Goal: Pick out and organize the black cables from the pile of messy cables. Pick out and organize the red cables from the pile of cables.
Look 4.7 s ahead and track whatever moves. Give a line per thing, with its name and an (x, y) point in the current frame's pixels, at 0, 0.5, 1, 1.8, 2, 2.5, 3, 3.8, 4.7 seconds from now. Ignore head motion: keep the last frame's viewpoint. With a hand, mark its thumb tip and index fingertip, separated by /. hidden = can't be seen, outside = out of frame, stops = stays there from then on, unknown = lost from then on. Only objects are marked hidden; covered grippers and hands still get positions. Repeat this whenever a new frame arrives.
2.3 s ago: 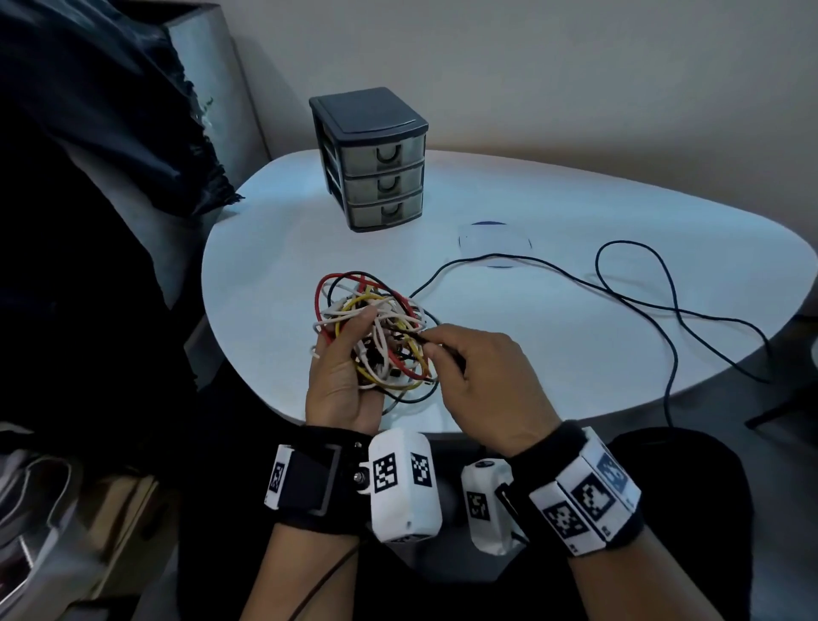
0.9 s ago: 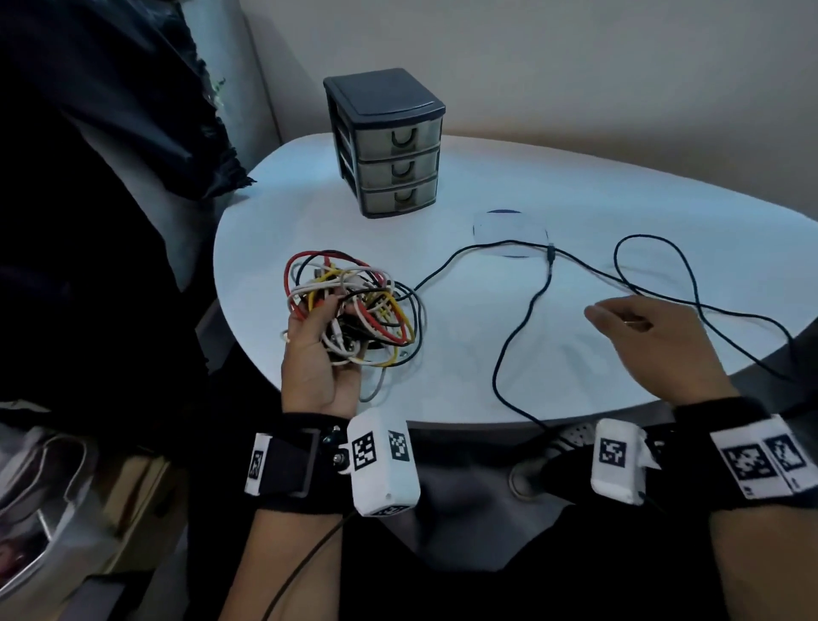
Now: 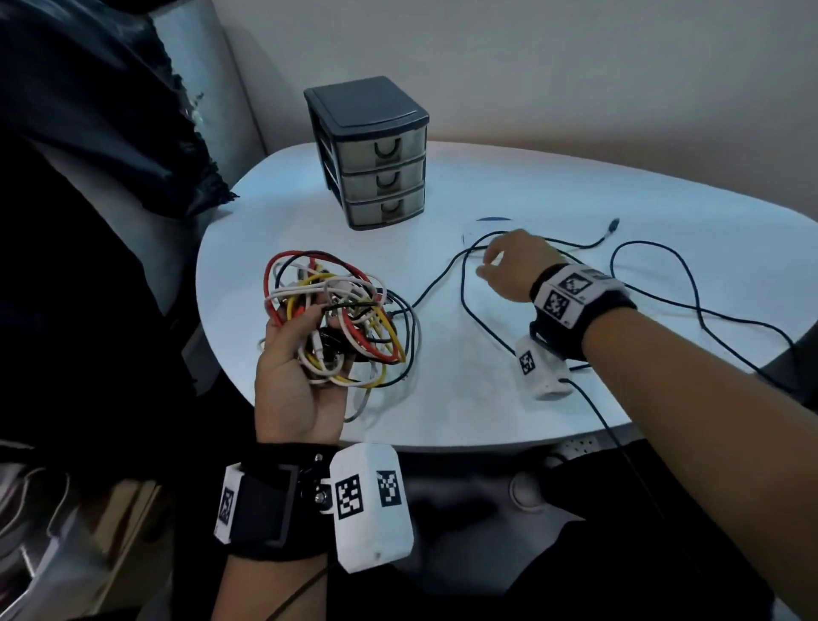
tangled bundle of cables: (340, 320) (352, 318) (358, 320) (476, 353) (464, 360) (417, 388) (420, 364) (456, 347) (428, 304)
long black cable: (616, 279) (594, 273) (604, 238) (629, 253) stops
red cable: (355, 333) (367, 334) (369, 341) (439, 338) (422, 352) (545, 328) (493, 352) (434, 305) (438, 262)
left hand: (323, 306)/(322, 284) (336, 309)/(336, 288) (328, 312)/(335, 286) (429, 325)/(451, 331) (451, 398)/(435, 348) (377, 450)/(393, 403) (402, 366)/(429, 348) (431, 332)/(462, 322) (418, 317)/(443, 295)
right hand: (483, 267)/(492, 269) (444, 291)/(439, 295) (486, 228)/(501, 204) (510, 343)/(511, 310) (521, 339)/(499, 331) (584, 333)/(573, 343) (510, 367)/(494, 340) (541, 344)/(538, 329) (468, 348)/(476, 361)

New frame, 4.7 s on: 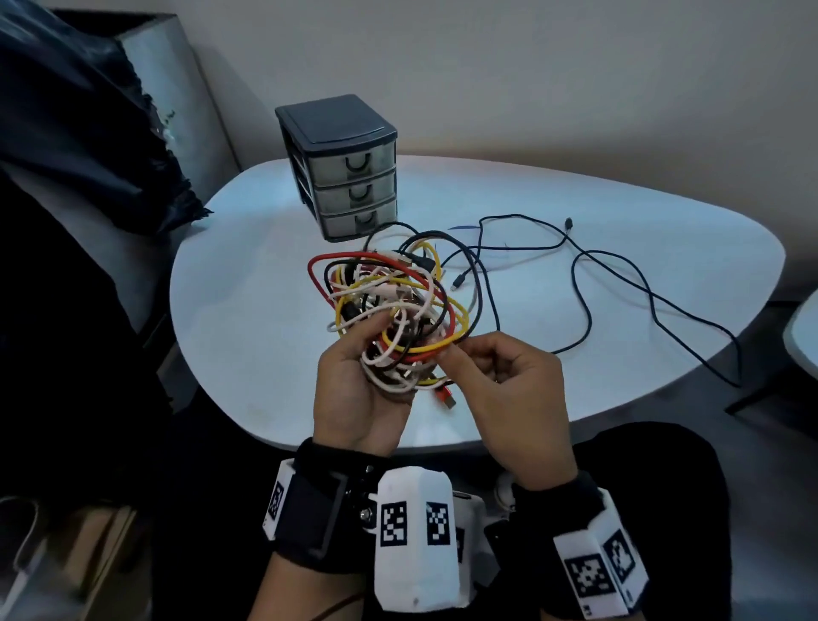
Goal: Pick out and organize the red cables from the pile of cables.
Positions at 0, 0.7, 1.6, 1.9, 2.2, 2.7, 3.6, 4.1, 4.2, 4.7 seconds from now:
tangled bundle of cables: (399, 307) (390, 320) (383, 334) (384, 332) (388, 329) (373, 324) (323, 319) (386, 286) (400, 280) (413, 302)
red cable: (406, 268) (372, 343) (435, 344) (461, 333) (494, 325) (498, 315) (485, 340) (466, 351) (468, 338) (474, 389)
left hand: (389, 319)/(412, 298) (361, 341)/(372, 312) (406, 338)/(393, 318) (425, 356)/(390, 322) (423, 348)/(394, 316) (412, 344)/(370, 311) (379, 354)/(316, 294) (378, 275)/(378, 247) (387, 264)/(392, 239) (391, 277)/(416, 267)
right hand: (436, 346)/(444, 358) (426, 357)/(425, 354) (453, 351)/(443, 352) (484, 336)/(472, 343) (516, 334)/(513, 339) (529, 318)/(504, 345) (518, 342)/(532, 353) (464, 345)/(466, 329) (458, 342)/(455, 337) (451, 344)/(442, 342)

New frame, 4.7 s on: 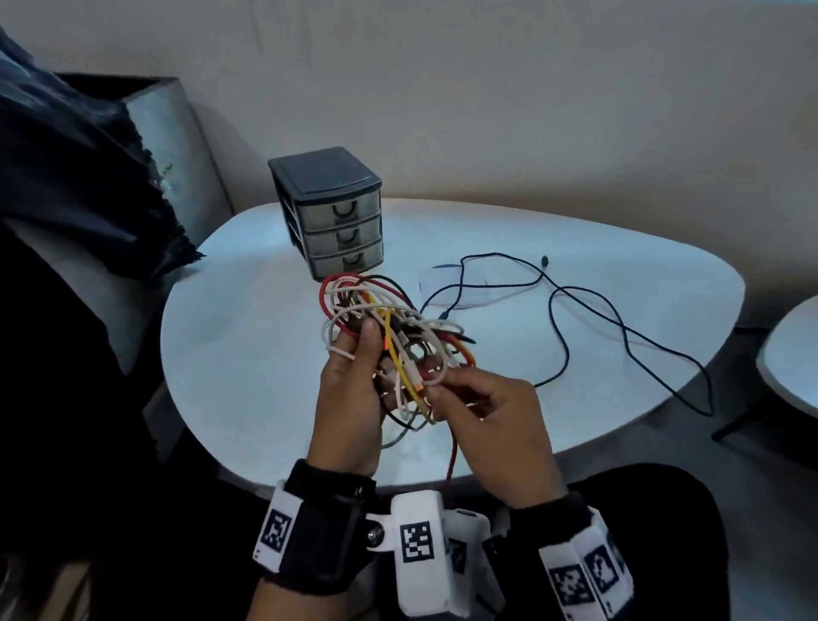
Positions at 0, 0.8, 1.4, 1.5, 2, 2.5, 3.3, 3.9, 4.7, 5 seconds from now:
tangled bundle of cables: (394, 346) (387, 381) (382, 380) (377, 379) (374, 382) (380, 383) (337, 353) (357, 362) (332, 343) (328, 347)
red cable: (452, 429) (404, 319) (400, 336) (410, 318) (438, 289) (419, 308) (410, 355) (389, 350) (389, 344) (399, 330)
left hand: (373, 324)/(397, 313) (418, 388)/(415, 383) (414, 391)/(412, 382) (408, 394)/(407, 382) (406, 399)/(405, 389) (410, 402)/(406, 378) (283, 329)/(317, 317) (310, 328)/(349, 317) (380, 342)/(334, 316) (386, 343)/(330, 322)
right hand: (430, 385)/(422, 384) (405, 311)/(394, 305) (420, 337)/(399, 325) (432, 303)/(422, 299) (476, 300)/(450, 275) (436, 293)/(417, 278) (420, 342)/(415, 338) (409, 343)/(378, 344) (380, 361)/(394, 370) (398, 347)/(395, 361)

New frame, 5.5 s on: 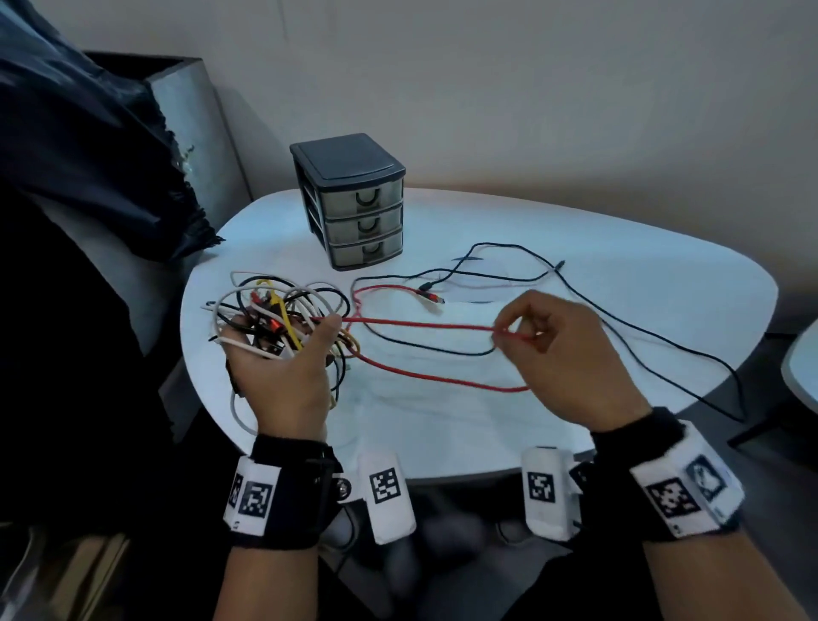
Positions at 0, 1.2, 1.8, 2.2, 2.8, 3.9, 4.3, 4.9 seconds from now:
tangled bundle of cables: (281, 327) (286, 325) (253, 323) (285, 325) (325, 324) (341, 331) (371, 330) (414, 342)
red cable: (473, 328) (559, 303) (562, 292) (545, 368) (492, 383) (402, 360) (525, 331) (436, 273)
left hand: (341, 312)/(276, 304) (337, 316)/(276, 302) (307, 309)/(243, 307) (339, 311)/(280, 299) (350, 307)/(316, 292) (329, 344)/(335, 313) (366, 356)/(373, 335) (413, 392)/(433, 364)
right hand: (495, 334)/(499, 334) (665, 263)/(636, 270) (645, 257)/(669, 246) (564, 372)/(538, 336) (430, 410)/(443, 407) (402, 363)/(399, 362) (415, 373)/(424, 382) (423, 265)/(420, 274)

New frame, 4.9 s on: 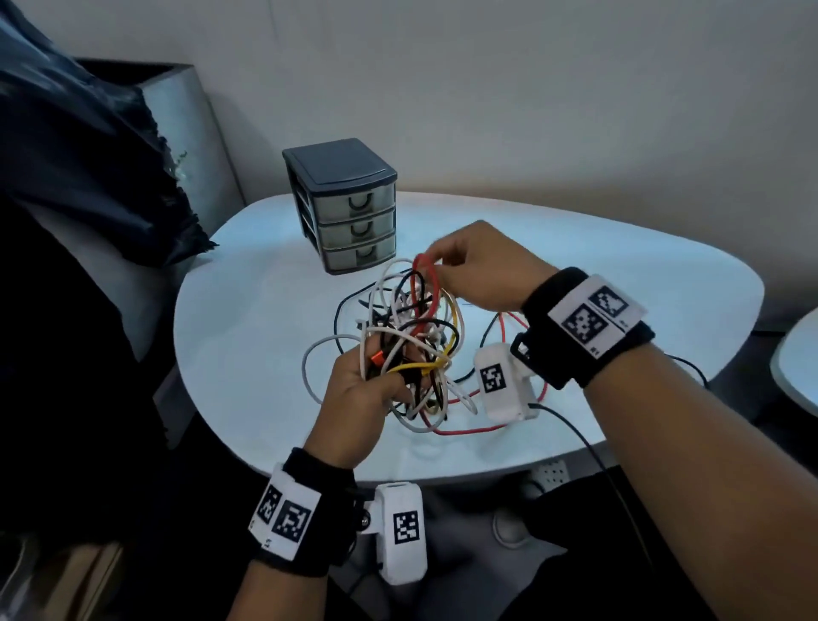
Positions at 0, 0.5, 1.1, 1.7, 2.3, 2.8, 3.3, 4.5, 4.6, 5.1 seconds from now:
tangled bundle of cables: (406, 343) (406, 355) (407, 360) (400, 350) (405, 343) (408, 350) (405, 354) (378, 345) (360, 327) (374, 292)
red cable: (428, 275) (435, 281) (447, 291) (447, 247) (445, 207) (493, 165) (522, 152) (564, 182) (509, 336) (468, 343)
left hand: (406, 393)/(426, 365) (398, 401)/(415, 372) (399, 405)/(416, 374) (384, 384)/(400, 346) (380, 376)/(394, 338) (387, 387)/(402, 346) (385, 384)/(397, 342) (354, 364)/(363, 322) (342, 341)/(342, 303) (366, 316)/(377, 281)
right hand: (415, 268)/(412, 276) (406, 288)/(416, 303) (426, 306)/(418, 306) (426, 282)/(424, 289) (421, 254)/(418, 265) (454, 186)/(458, 192) (418, 258)/(429, 280) (461, 211)/(464, 237) (446, 297)/(454, 309) (444, 223)/(463, 250)

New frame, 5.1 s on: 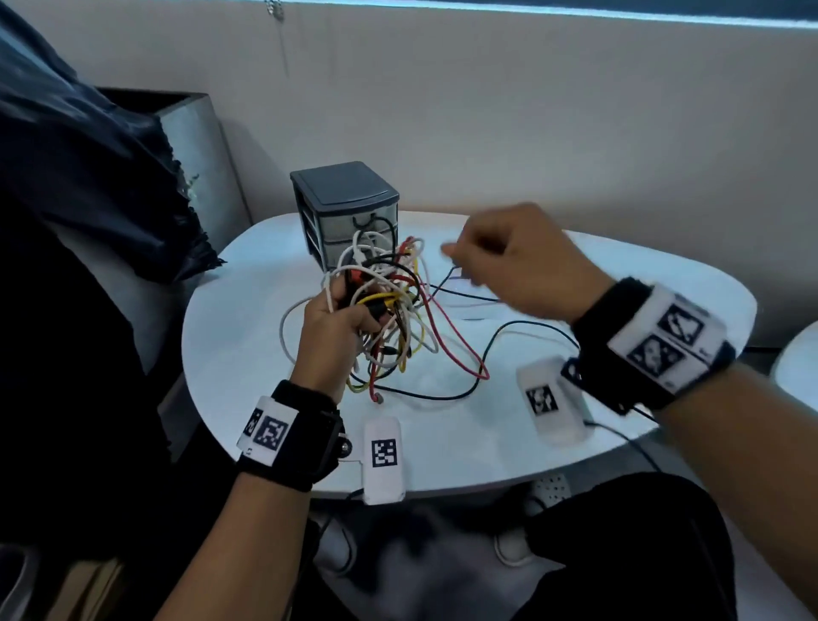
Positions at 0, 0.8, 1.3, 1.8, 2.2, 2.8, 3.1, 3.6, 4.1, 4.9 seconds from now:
tangled bundle of cables: (377, 307) (408, 329) (401, 335) (402, 336) (404, 339) (409, 343) (403, 339) (409, 343) stops
red cable: (467, 356) (492, 360) (499, 335) (513, 314) (514, 314) (515, 338) (516, 333) (462, 400) (466, 399) (450, 412)
left hand: (369, 329)/(380, 297) (390, 357)/(410, 338) (383, 361)/(399, 336) (386, 360)/(403, 336) (388, 361)/(405, 339) (399, 368)/(416, 351) (396, 365)/(415, 344) (396, 366)/(411, 349) (405, 366)/(422, 347) (401, 362)/(415, 344)
right hand: (443, 242)/(461, 268) (455, 280)/(441, 285) (451, 262)/(450, 268) (452, 261)/(451, 268) (451, 264)/(450, 271) (436, 296)/(432, 294) (433, 286)/(432, 285) (455, 295)/(440, 305) (463, 278)/(449, 289) (452, 282)/(437, 290)

